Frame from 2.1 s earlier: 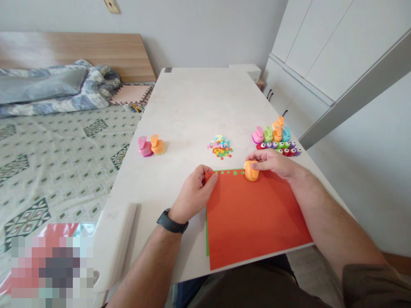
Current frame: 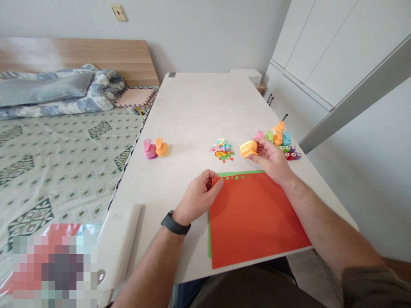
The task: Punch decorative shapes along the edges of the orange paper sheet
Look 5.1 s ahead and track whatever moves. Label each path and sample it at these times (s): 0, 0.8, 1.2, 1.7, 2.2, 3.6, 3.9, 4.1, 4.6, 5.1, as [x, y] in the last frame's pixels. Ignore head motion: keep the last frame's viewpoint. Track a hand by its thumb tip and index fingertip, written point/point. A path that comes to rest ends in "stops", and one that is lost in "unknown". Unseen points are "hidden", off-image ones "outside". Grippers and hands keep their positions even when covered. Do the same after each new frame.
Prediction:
orange paper sheet: [257, 217] [259, 222] [259, 222] [258, 223] [262, 230] [263, 229] [264, 229] [265, 228] [266, 227] [258, 221]
orange craft punch: [249, 149] [252, 170] [252, 157] [242, 156] [224, 147] [172, 146] stops
orange craft punch: [279, 128] [279, 128] [279, 128] [279, 128] [279, 128] [279, 128] [279, 128] [277, 129] [288, 110] [262, 151]
left hand: [224, 181]/[220, 184] [237, 210]/[234, 207] [236, 207]/[235, 205] [234, 201]/[232, 201] [232, 199]/[230, 201] [228, 196]/[226, 200] [228, 195]/[224, 200] [228, 194]/[223, 199] [228, 193]/[225, 197] [220, 187]/[218, 190]
right hand: [248, 158]/[250, 144] [251, 161]/[249, 166] [257, 149]/[253, 152] [248, 148]/[244, 152] [222, 139]/[226, 138] [228, 112]/[232, 115] unknown

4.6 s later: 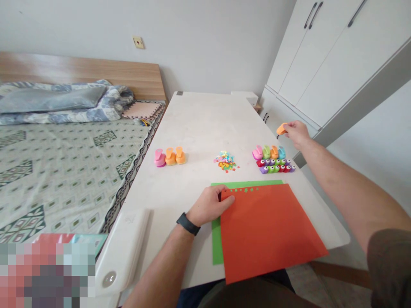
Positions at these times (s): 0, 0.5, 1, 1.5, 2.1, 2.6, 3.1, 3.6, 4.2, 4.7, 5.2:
orange paper sheet: [267, 228] [260, 224] stops
orange craft punch: [282, 129] [264, 160] [259, 175] [263, 177] [261, 179] [265, 179] [264, 179] stops
left hand: [233, 198]/[230, 202] [226, 192]/[223, 196] [228, 188]/[224, 193] [228, 186]/[224, 191] stops
right hand: [283, 127]/[285, 127] [267, 157]/[262, 152] [260, 172]/[253, 166] [261, 174]/[253, 168] [259, 182]/[251, 174] [261, 180]/[253, 176] [260, 180]/[253, 176] stops

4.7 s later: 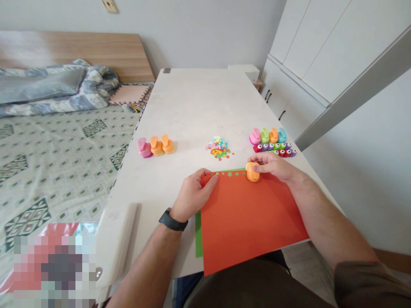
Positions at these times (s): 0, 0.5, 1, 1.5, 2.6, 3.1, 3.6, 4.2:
orange paper sheet: [250, 216] [250, 216] [250, 216] [250, 216] [250, 214] [250, 213] [251, 217] [260, 233]
orange craft punch: [252, 171] [253, 171] [252, 171] [252, 172] [252, 170] [252, 154] [253, 150] [252, 172]
left hand: [218, 177]/[215, 181] [217, 176]/[214, 181] [217, 177]/[214, 180] [217, 176]/[214, 181] [218, 177]/[214, 182] [218, 178]/[214, 183] [221, 185]/[217, 191] [228, 202]/[226, 207]
right hand: [251, 169]/[248, 165] [251, 169]/[248, 165] [251, 170]/[247, 165] [251, 170]/[247, 165] [251, 170]/[247, 165] [257, 152]/[254, 146] [259, 150]/[256, 140] [252, 162]/[247, 165]

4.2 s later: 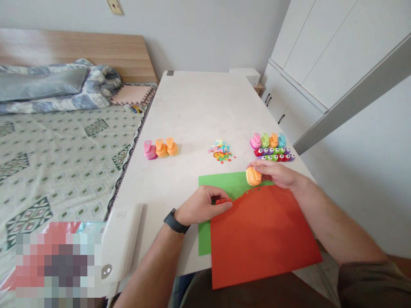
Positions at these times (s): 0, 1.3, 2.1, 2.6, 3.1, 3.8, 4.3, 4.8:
orange paper sheet: [261, 233] [258, 234] [259, 232] [259, 234] [259, 236] [249, 240] [247, 241] [261, 234]
orange craft punch: [254, 176] [239, 155] [229, 147] [233, 144] [232, 142] [185, 147] [181, 145] [182, 145]
right hand: [254, 167]/[249, 169] [241, 148]/[239, 152] [226, 141]/[230, 142] [230, 137]/[233, 138] [230, 134]/[232, 138] [179, 137]/[185, 142] [177, 137]/[182, 137] [251, 118]/[255, 114]

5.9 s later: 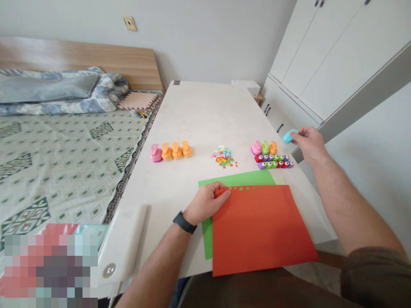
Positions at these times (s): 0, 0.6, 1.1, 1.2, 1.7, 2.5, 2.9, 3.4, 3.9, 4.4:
orange paper sheet: [259, 227] [252, 214] [252, 212] [252, 212] [250, 211] stops
blue craft punch: [290, 136] [260, 168] [258, 166] [258, 166] [260, 169] [260, 175] stops
left hand: [230, 192]/[227, 197] [223, 183]/[220, 185] [222, 183]/[220, 184] [223, 182]/[220, 184] [222, 180]/[219, 182] stops
right hand: [290, 133]/[295, 128] [263, 168]/[257, 159] [262, 165]/[256, 158] [262, 166]/[256, 158] [263, 169]/[255, 162] [263, 175]/[255, 168] [260, 176]/[254, 170] stops

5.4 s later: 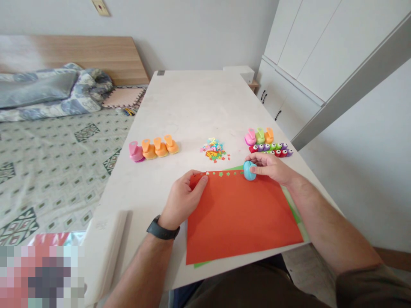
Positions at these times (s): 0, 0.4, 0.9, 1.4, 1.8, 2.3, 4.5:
orange paper sheet: [241, 214] [241, 216] [241, 224] [241, 238] [238, 241] [238, 240] hidden
blue craft punch: [250, 170] [253, 158] [253, 159] [239, 167] [236, 160] [220, 157] [116, 176]
left hand: [209, 178]/[207, 180] [209, 178]/[207, 181] [210, 185]/[206, 191] [211, 190]/[206, 197] stops
right hand: [250, 169]/[246, 162] [257, 155]/[253, 148] [260, 152]/[252, 149] [239, 156]/[234, 159] [234, 148]/[233, 152] [218, 147]/[222, 152] [114, 165]/[129, 169]

